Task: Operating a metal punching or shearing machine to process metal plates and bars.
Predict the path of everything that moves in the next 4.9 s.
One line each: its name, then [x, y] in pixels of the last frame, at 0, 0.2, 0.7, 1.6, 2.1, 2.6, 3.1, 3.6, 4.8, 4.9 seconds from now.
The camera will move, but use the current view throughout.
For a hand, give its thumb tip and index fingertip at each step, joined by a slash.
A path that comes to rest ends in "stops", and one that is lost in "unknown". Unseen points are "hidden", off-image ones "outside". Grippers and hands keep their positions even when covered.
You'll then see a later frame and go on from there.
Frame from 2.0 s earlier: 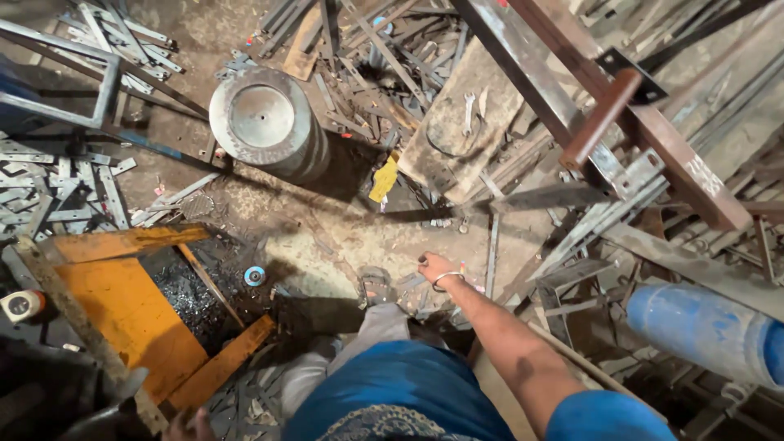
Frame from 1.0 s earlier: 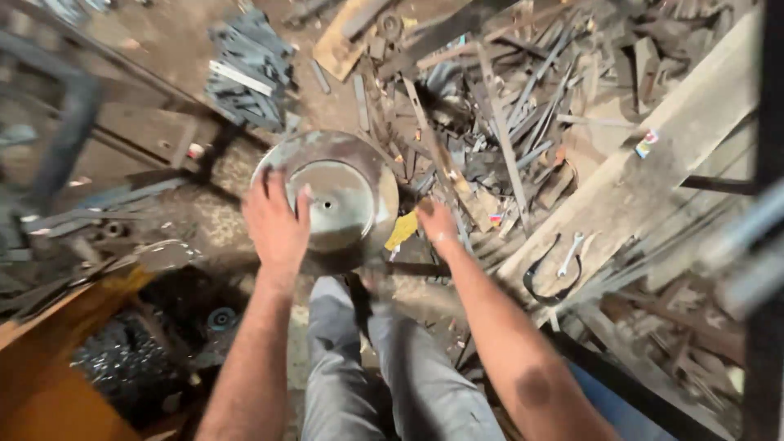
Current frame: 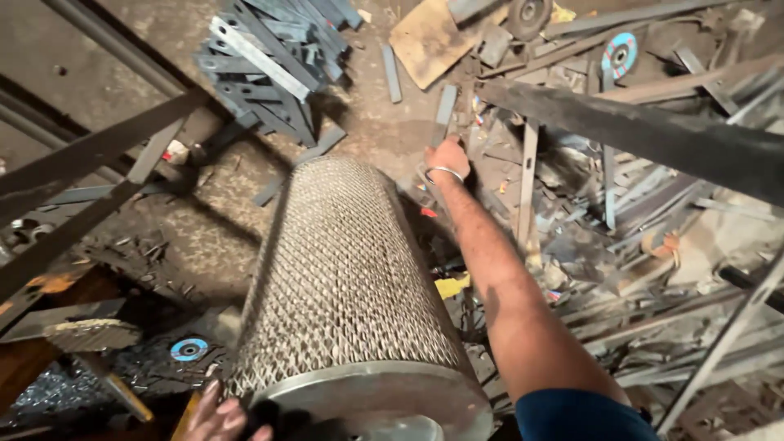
short flat grey metal strip: [443, 116] [436, 123] [382, 253] outside hidden outside outside hidden hidden hidden
left hand: [261, 421]/[248, 415] [285, 415]/[277, 409] outside outside outside outside outside unknown
right hand: [427, 146]/[451, 143] [433, 155]/[445, 153] [470, 336]/[478, 321] outside unknown

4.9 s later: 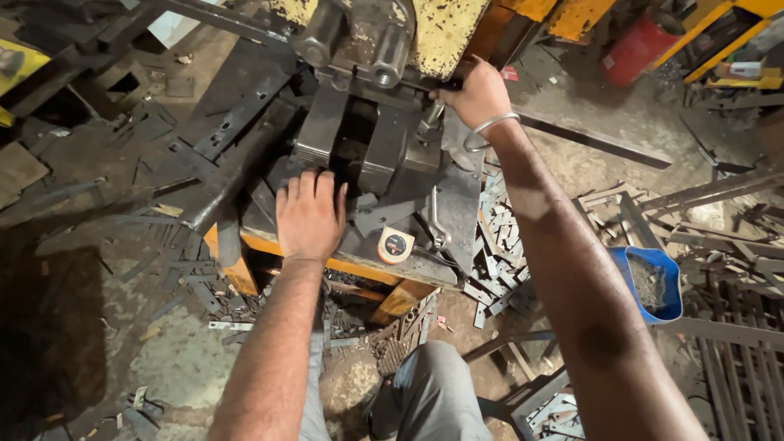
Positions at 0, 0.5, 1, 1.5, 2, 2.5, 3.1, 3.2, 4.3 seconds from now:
short flat grey metal strip: [439, 83] [440, 83] [441, 71] [440, 71] [444, 71] [441, 71] [441, 75] [441, 76] [528, 210]
right hand: [434, 96]/[446, 77] [432, 92]/[437, 81] [435, 83]/[436, 74] [431, 81]/[430, 65] [427, 80]/[432, 73] [427, 82]/[433, 70] [427, 82]/[446, 69] [426, 84]/[445, 69] [550, 238]/[579, 213]

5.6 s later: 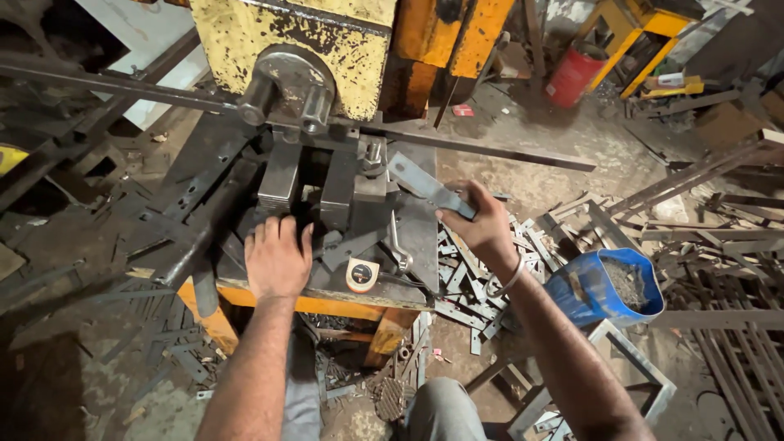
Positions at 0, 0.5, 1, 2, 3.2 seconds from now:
short flat grey metal strip: [431, 187] [440, 153] [391, 132] [378, 122] [381, 119]
right hand: [440, 214]/[448, 188] [454, 184]/[458, 160] [397, 146]/[401, 127] [370, 135]/[376, 121] [367, 133]/[372, 120]

